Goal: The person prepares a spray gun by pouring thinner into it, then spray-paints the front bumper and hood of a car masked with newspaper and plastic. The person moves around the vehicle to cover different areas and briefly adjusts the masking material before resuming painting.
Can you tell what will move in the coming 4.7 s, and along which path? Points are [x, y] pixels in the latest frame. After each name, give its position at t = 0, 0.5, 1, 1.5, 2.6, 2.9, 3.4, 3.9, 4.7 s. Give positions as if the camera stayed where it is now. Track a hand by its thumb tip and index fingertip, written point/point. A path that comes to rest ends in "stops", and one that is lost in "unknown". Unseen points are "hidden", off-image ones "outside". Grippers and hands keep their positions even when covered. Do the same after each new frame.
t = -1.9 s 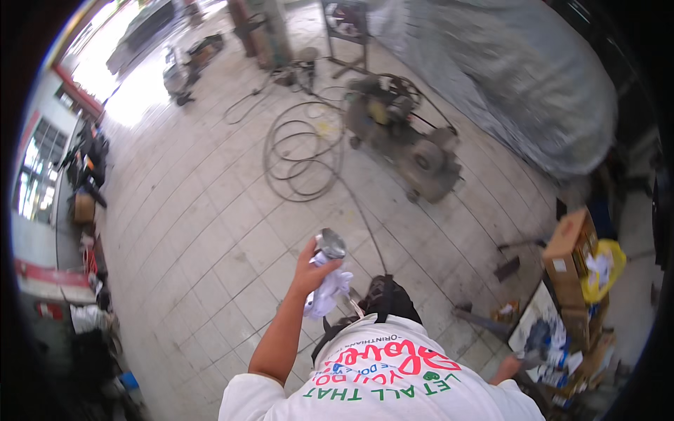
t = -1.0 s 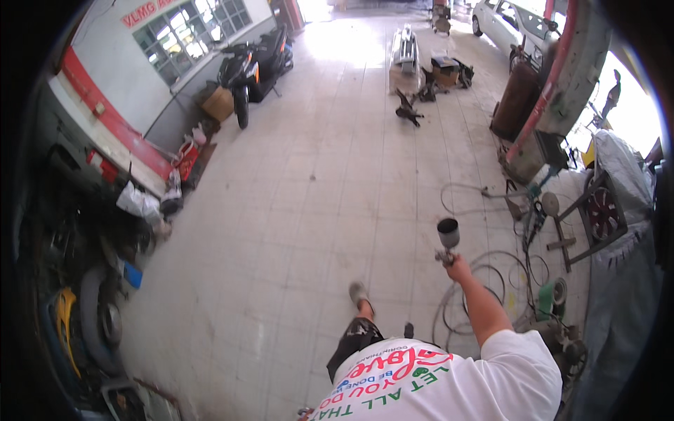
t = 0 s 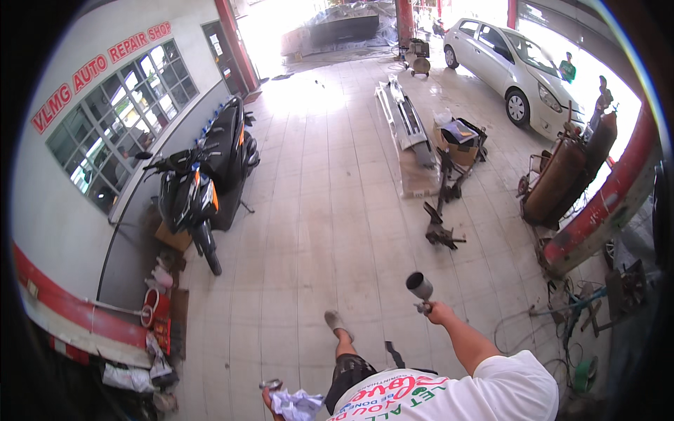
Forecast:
metal spray gun with cup: [421, 294] [398, 226] [349, 114] [324, 81] [296, 49] [291, 42] [287, 42] [293, 39] [297, 35]
round metal cup lid: [271, 384] [268, 148] [264, 123] [283, 70] [287, 48] [287, 45] [285, 44] [291, 41] [295, 36]
white cloth rag: [297, 404] [271, 169] [271, 130] [283, 75] [283, 50] [282, 47] [274, 38] [277, 29] [282, 45]
left hand: [281, 361]/[288, 362] [264, 150]/[273, 153] [265, 124]/[265, 123] [284, 71]/[283, 69] [288, 49]/[286, 47] [288, 46]/[287, 44] [278, 38]/[278, 36] [279, 28]/[279, 27] [284, 44]/[284, 45]
right hand: [428, 314]/[430, 305] [393, 240]/[399, 238] [346, 121]/[350, 121] [321, 85]/[322, 82] [291, 51]/[295, 52] [286, 44]/[290, 45] [283, 44]/[286, 45] [289, 40]/[293, 41] [293, 36]/[297, 36]

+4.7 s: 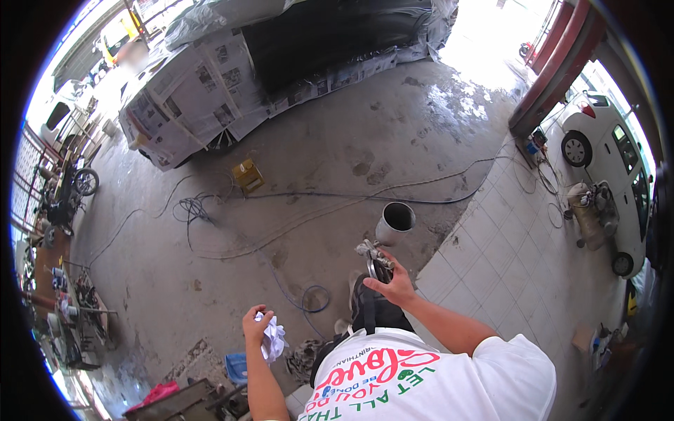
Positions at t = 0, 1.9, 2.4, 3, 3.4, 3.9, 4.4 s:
metal spray gun with cup: [383, 242] [287, 162] [289, 167] [289, 175] [293, 172] [306, 159] [302, 145]
round metal cup lid: [377, 269] [289, 172] [294, 177] [294, 184] [296, 183] [303, 171] [295, 155]
white cloth rag: [273, 338] [238, 157] [242, 155] [241, 160] [244, 160] [259, 176] [247, 190]
yellow thinner can: [247, 176] [263, 156] [267, 157] [264, 162] [270, 159] [275, 159] [264, 163]
left hand: [272, 313]/[266, 307] [256, 164]/[256, 147] [261, 165]/[262, 148] [262, 169]/[262, 156] [262, 171]/[265, 155] [271, 173]/[269, 158] [262, 182]/[259, 179]
right hand: [366, 282]/[378, 250] [289, 177]/[289, 166] [293, 181]/[292, 171] [294, 188]/[293, 179] [295, 187]/[296, 177] [299, 175]/[306, 165] [289, 159]/[300, 149]

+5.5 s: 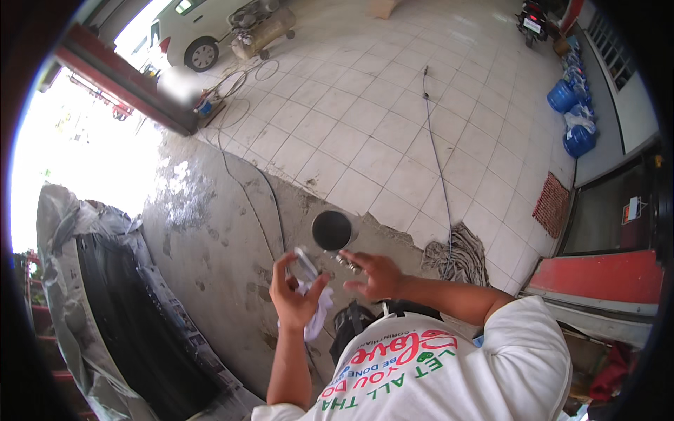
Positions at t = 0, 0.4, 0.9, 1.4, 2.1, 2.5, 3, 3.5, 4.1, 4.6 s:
metal spray gun with cup: [336, 244] [416, 141] [458, 72] [466, 23] [460, 33] [442, 17] outside outside outside outside
round metal cup lid: [305, 263] [416, 108] [462, 64] [474, 19] [468, 25] [449, 10] outside outside outside outside
white cloth rag: [316, 309] [364, 114] [439, 43] [427, 51] [414, 73] [437, 47] [472, 11] [486, 3] [489, 22] [463, 16]
blue air hose: [438, 168] [438, 168] [438, 168] [438, 168] [416, 76] [426, 50] [478, 23] [494, 21] [508, 31] [500, 25]
left hand: [323, 278]/[297, 262] [421, 125]/[416, 100] [455, 42]/[456, 39] [406, 37]/[419, 45] [421, 68]/[416, 69] [440, 40]/[439, 44] [456, 3]/[457, 6] outside [473, 14]/[472, 15] [454, 5]/[453, 14]
right hand: [347, 288]/[339, 251] [422, 169]/[415, 146] [457, 80]/[456, 71] [469, 28]/[468, 24] [456, 36]/[459, 36] [443, 20]/[443, 19] outside outside outside [468, 1]/outside

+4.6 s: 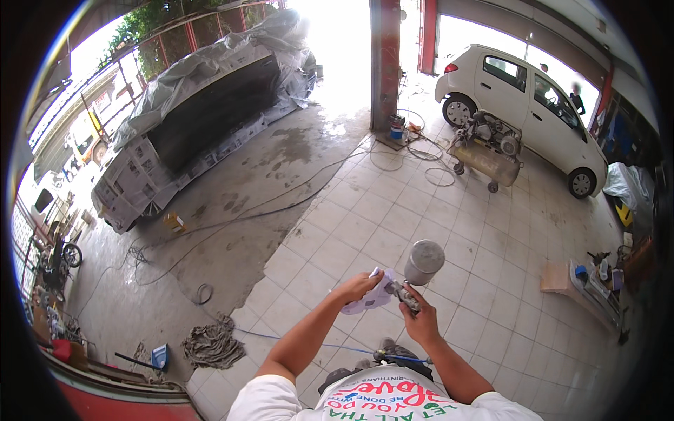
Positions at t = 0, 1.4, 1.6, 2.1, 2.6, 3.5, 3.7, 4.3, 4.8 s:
metal spray gun with cup: [413, 280] [424, 229] [401, 218] [346, 192] [350, 162] [308, 131] [299, 126] [262, 135] [243, 124]
round metal cup lid: [427, 256] [435, 211] [412, 200] [354, 177] [362, 149] [312, 121] [305, 117] [269, 116] [247, 116]
white cloth rag: [370, 296] [393, 231] [407, 200] [317, 197] [327, 208] [296, 156] [289, 150] [244, 114] [223, 127]
blue air hose: [316, 344] [324, 285] [303, 282] [232, 248] [268, 215] [290, 154] [218, 155] [244, 150] [205, 143]
left hand: [383, 275]/[380, 283] [398, 214]/[397, 223] [421, 202]/[408, 190] [327, 173]/[325, 184] [337, 188]/[342, 195] [302, 140]/[299, 150] [295, 135]/[292, 145] [264, 109]/[260, 109] [226, 114]/[228, 123]
right hand: [403, 304]/[408, 285] [416, 249]/[420, 234] [395, 248]/[399, 233] [337, 209]/[341, 195] [337, 172]/[343, 167] [303, 139]/[304, 135] [293, 134]/[296, 131] [259, 137]/[260, 135] [240, 130]/[242, 127]

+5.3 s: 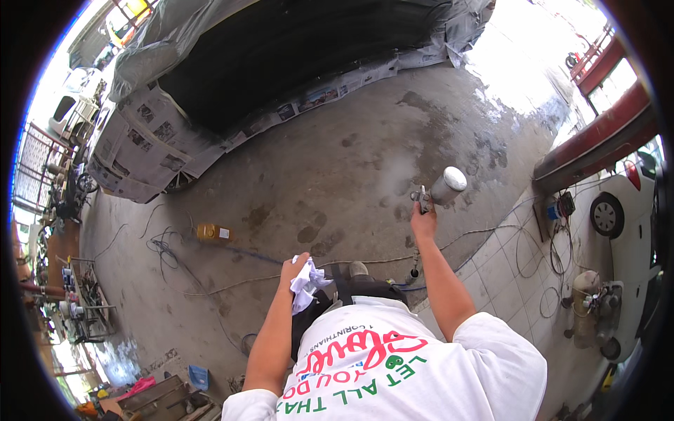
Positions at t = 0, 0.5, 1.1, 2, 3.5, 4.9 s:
metal spray gun with cup: [435, 194] [339, 171] [199, 153] [193, 140] [251, 49] [227, 55]
round metal cup lid: [455, 179] [352, 152] [203, 142] [198, 130] [264, 38] [239, 42]
white cloth rag: [307, 284] [301, 245] [222, 205] [199, 185] [174, 199] [163, 196]
blue air hose: [263, 258] [213, 232] [181, 206] [182, 184] [146, 125] [132, 137]
left hand: [307, 254]/[309, 262] [307, 220]/[310, 218] [219, 189]/[221, 189] [202, 171]/[205, 169] [183, 184]/[183, 188] [173, 182]/[173, 185]
right hand: [415, 203]/[424, 196] [323, 188]/[332, 179] [192, 165]/[198, 159] [186, 151]/[191, 147] [239, 56]/[246, 55] [217, 62]/[225, 59]

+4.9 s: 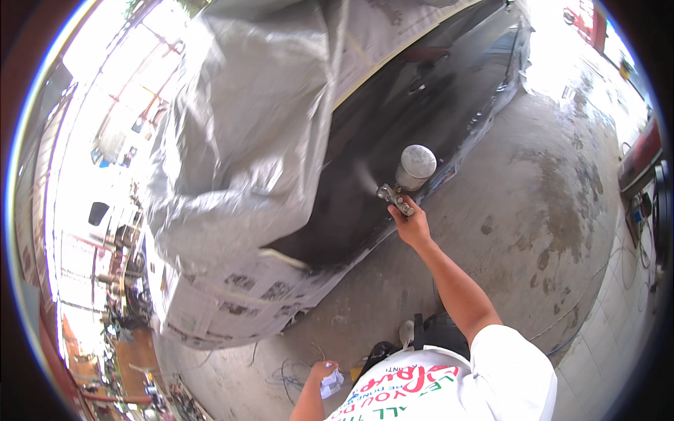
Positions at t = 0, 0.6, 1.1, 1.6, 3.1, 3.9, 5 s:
metal spray gun with cup: [403, 187] [318, 251] [454, 139] [511, 74] [544, 22] [531, 39] [534, 26]
round metal cup lid: [418, 161] [324, 223] [468, 116] [517, 62] [547, 15] [532, 30] [536, 18]
white cloth rag: [332, 383] [323, 413] [329, 363] [400, 302] hidden [534, 195] [545, 172]
blue air hose: [290, 379] [287, 385] [435, 293] [533, 185] [559, 74] [564, 84] [567, 76]
left hand: [339, 364]/[336, 363] [328, 394]/[326, 395] [340, 344]/[336, 343] [415, 278]/[412, 281] [536, 139]/[534, 146] [531, 180]/[528, 186] [542, 163]/[540, 168]
right hand: [391, 206]/[397, 194] [313, 272]/[318, 260] [440, 154]/[445, 150] [503, 81]/[506, 81] [540, 24]/[541, 26] [530, 43]/[528, 43] [533, 30]/[532, 31]

